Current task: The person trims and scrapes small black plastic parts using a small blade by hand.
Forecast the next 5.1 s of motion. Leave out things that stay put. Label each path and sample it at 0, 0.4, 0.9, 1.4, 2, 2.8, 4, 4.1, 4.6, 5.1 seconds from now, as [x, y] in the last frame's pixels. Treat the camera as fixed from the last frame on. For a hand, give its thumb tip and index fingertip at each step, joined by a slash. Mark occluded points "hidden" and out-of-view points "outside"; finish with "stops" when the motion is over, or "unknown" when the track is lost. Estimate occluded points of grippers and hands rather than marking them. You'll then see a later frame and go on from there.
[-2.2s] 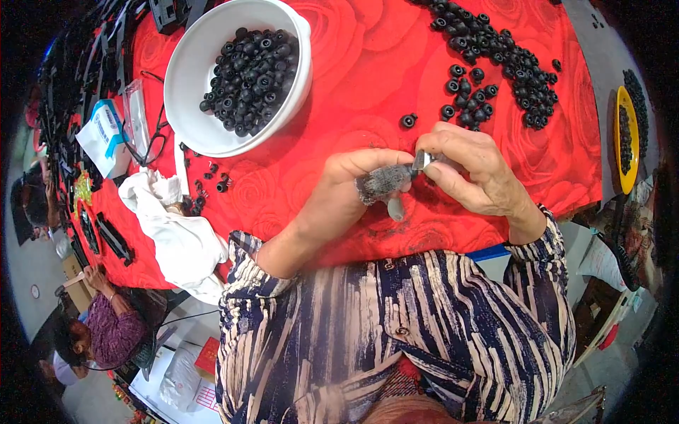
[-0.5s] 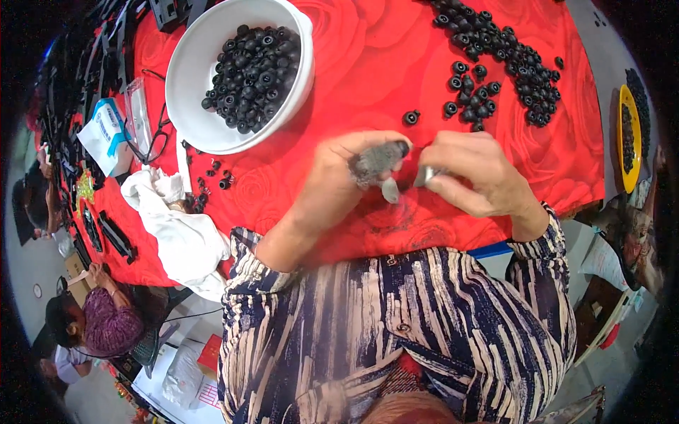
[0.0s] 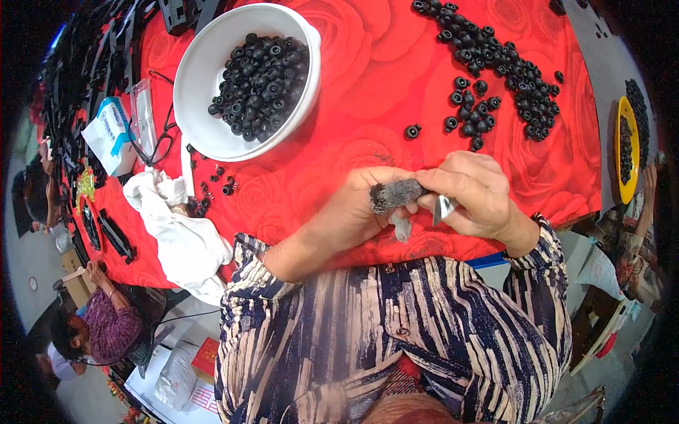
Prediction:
small metal blade: [441, 208] [456, 181] [449, 214] [450, 221] [425, 163] [425, 166] [424, 190] [432, 185] [446, 216] [421, 173]
small round black plastic part: [423, 189] [413, 177] [422, 197] [414, 178] [412, 175] [413, 175] [408, 168] [409, 169] [422, 188] [357, 146]
left hand: [406, 185]/[425, 186] [405, 189]/[412, 165] [407, 198]/[419, 195] [403, 189]/[418, 179] [398, 185]/[413, 169] [398, 183]/[415, 171] [394, 174]/[413, 170] [393, 173]/[411, 169] [406, 190]/[419, 190] [363, 165]/[352, 133]
right hand: [425, 202]/[424, 178] [425, 189]/[432, 173] [429, 201]/[426, 183] [427, 196]/[426, 175] [437, 172]/[426, 159] [435, 174]/[427, 159] [435, 193]/[425, 181] [439, 193]/[430, 175] [421, 204]/[426, 179] [432, 158]/[414, 130]

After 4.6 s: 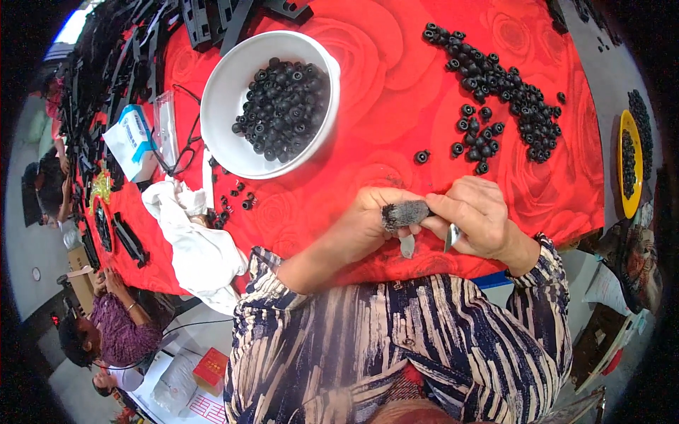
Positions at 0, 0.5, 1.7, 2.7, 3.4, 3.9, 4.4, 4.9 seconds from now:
small metal blade: [452, 235] [429, 195] [472, 196] [467, 220] [466, 237] [464, 244] [445, 175] [435, 182]
small round black plastic part: [430, 209] [371, 170] hidden hidden hidden hidden hidden hidden
small round black plastic part: [421, 157] hidden [436, 195] [436, 219] [431, 209] [424, 194] stops
left hand: [414, 211]/[427, 211] [376, 187]/[367, 158] [408, 195]/[425, 190] [415, 217]/[430, 217] [419, 211]/[436, 204] [413, 200]/[429, 188] stops
right hand: [429, 224]/[434, 201] [440, 181]/[424, 154] [443, 201]/[433, 187] [431, 230]/[426, 209] [433, 221]/[430, 197] [435, 216]/[438, 203] [452, 187]/[442, 170] [444, 193]/[438, 178]

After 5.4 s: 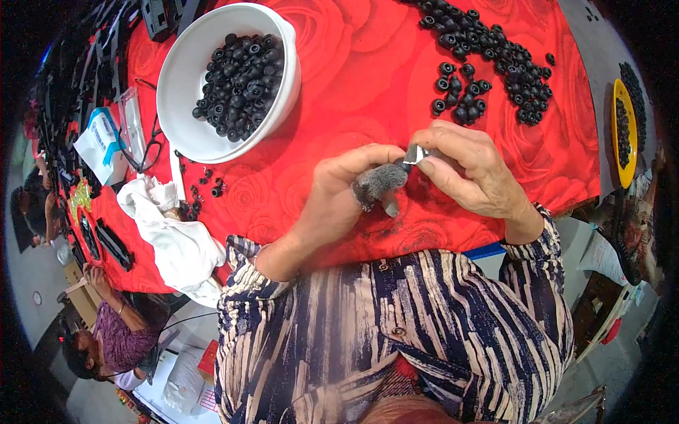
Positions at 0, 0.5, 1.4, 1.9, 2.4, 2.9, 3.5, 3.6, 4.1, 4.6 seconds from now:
small metal blade: [415, 155] [415, 156] [418, 167] [421, 154] [417, 154] [417, 154] [418, 154] [418, 155] [416, 158] [433, 162]
left hand: [390, 176]/[405, 158] [389, 176]/[406, 160] [390, 180]/[409, 173] [386, 173]/[405, 159] [389, 175]/[407, 161] [387, 174]/[405, 159] [385, 175]/[406, 161] [386, 175]/[405, 161] [389, 176]/[406, 165] [382, 164]/[400, 152]
right hand: [428, 163]/[418, 149] [424, 165]/[416, 151] [426, 174]/[418, 164] [430, 167]/[423, 152] [425, 165]/[419, 150] [425, 163]/[420, 151] [425, 164]/[419, 151] [425, 164]/[419, 151] [425, 167]/[417, 154] [433, 178]/[425, 161]

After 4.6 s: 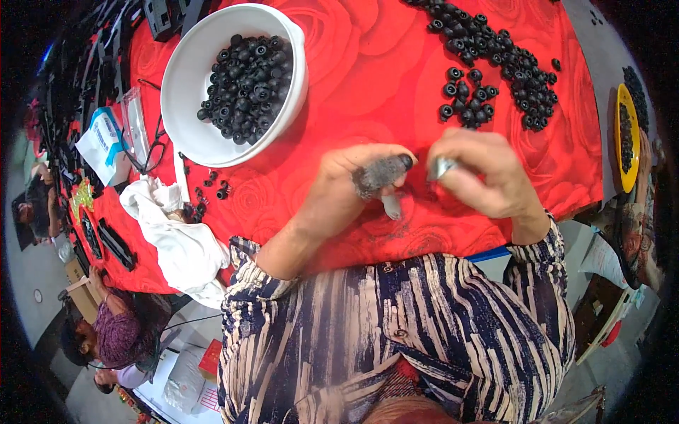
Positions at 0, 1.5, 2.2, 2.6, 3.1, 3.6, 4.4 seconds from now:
small metal blade: [439, 167] [442, 220] [454, 188] [423, 150] [419, 153] [419, 156] [421, 178]
small round black plastic part: [405, 162] [418, 202] [407, 168] [404, 167] [405, 166] [405, 168] [402, 162]
left hand: [388, 169]/[406, 156] [399, 198]/[414, 198] [396, 179]/[411, 159] [390, 177]/[406, 161] [388, 175]/[405, 157] [387, 175]/[405, 160] [386, 172]/[406, 164]
right hand: [439, 183]/[431, 166] [422, 211]/[416, 191] [427, 186]/[423, 161] [431, 163]/[421, 143] [429, 167]/[421, 148] [430, 164]/[422, 149] [431, 177]/[424, 164]

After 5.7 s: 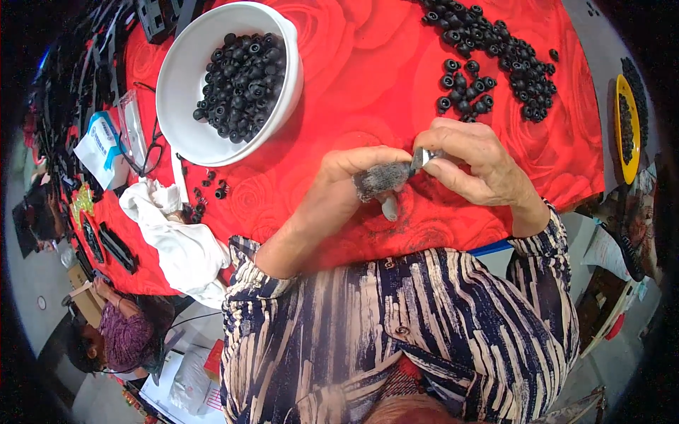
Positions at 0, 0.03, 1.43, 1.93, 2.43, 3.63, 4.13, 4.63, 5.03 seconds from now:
small metal blade: [421, 159] [421, 160] [420, 155] [422, 156] [425, 168] [452, 165] [447, 205] [450, 212] [439, 151]
small round black plastic part: [410, 170] [409, 170] [409, 167] [411, 168] [409, 171] [409, 161] [420, 187] [413, 171] [403, 160]
left hand: [390, 172]/[411, 163] [390, 173]/[411, 164] [393, 172]/[412, 165] [395, 174]/[413, 166] [396, 176]/[414, 170] [403, 178]/[408, 150] [404, 188]/[417, 181] [400, 182]/[415, 163] [389, 170]/[405, 150]
right hand: [432, 164]/[422, 151] [431, 165]/[421, 153] [433, 162]/[422, 148] [433, 162]/[423, 150] [433, 171]/[425, 159] [418, 175]/[426, 155] [420, 193]/[420, 175] [421, 185]/[423, 167] [442, 172]/[425, 138]

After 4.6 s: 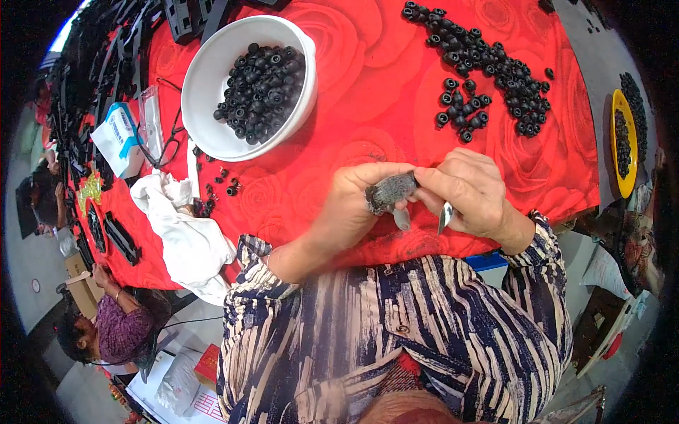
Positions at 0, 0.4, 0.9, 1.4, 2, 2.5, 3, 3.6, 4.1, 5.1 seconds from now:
small metal blade: [446, 216] [436, 160] [421, 157] [420, 160] [418, 163] [411, 190] [431, 214] [435, 142] [436, 132] [463, 181]
small round black plastic part: [413, 178] [404, 168] [403, 168] [405, 169] [407, 172] [395, 159] [410, 179] [379, 166] hidden hidden
small round black plastic part: [442, 119] [442, 119] [442, 119] [442, 119] [442, 119] [442, 119] [442, 119] hidden hidden [417, 176]
left hand: [400, 188]/[415, 172] [391, 177]/[406, 159] [391, 178]/[405, 159] [391, 179]/[407, 162] [389, 180]/[406, 167] [386, 169]/[403, 157] [402, 196]/[409, 188] [375, 176]/[378, 154] [253, 113]/[241, 84] [393, 174]/[411, 160]
right hand: [419, 192]/[421, 173] [438, 179]/[424, 148] [431, 164]/[420, 146] [429, 166]/[419, 150] [427, 168]/[419, 153] [425, 189]/[416, 174] [418, 196]/[415, 170] [443, 138]/[443, 123] [442, 134]/[445, 118] [424, 181]/[423, 165]

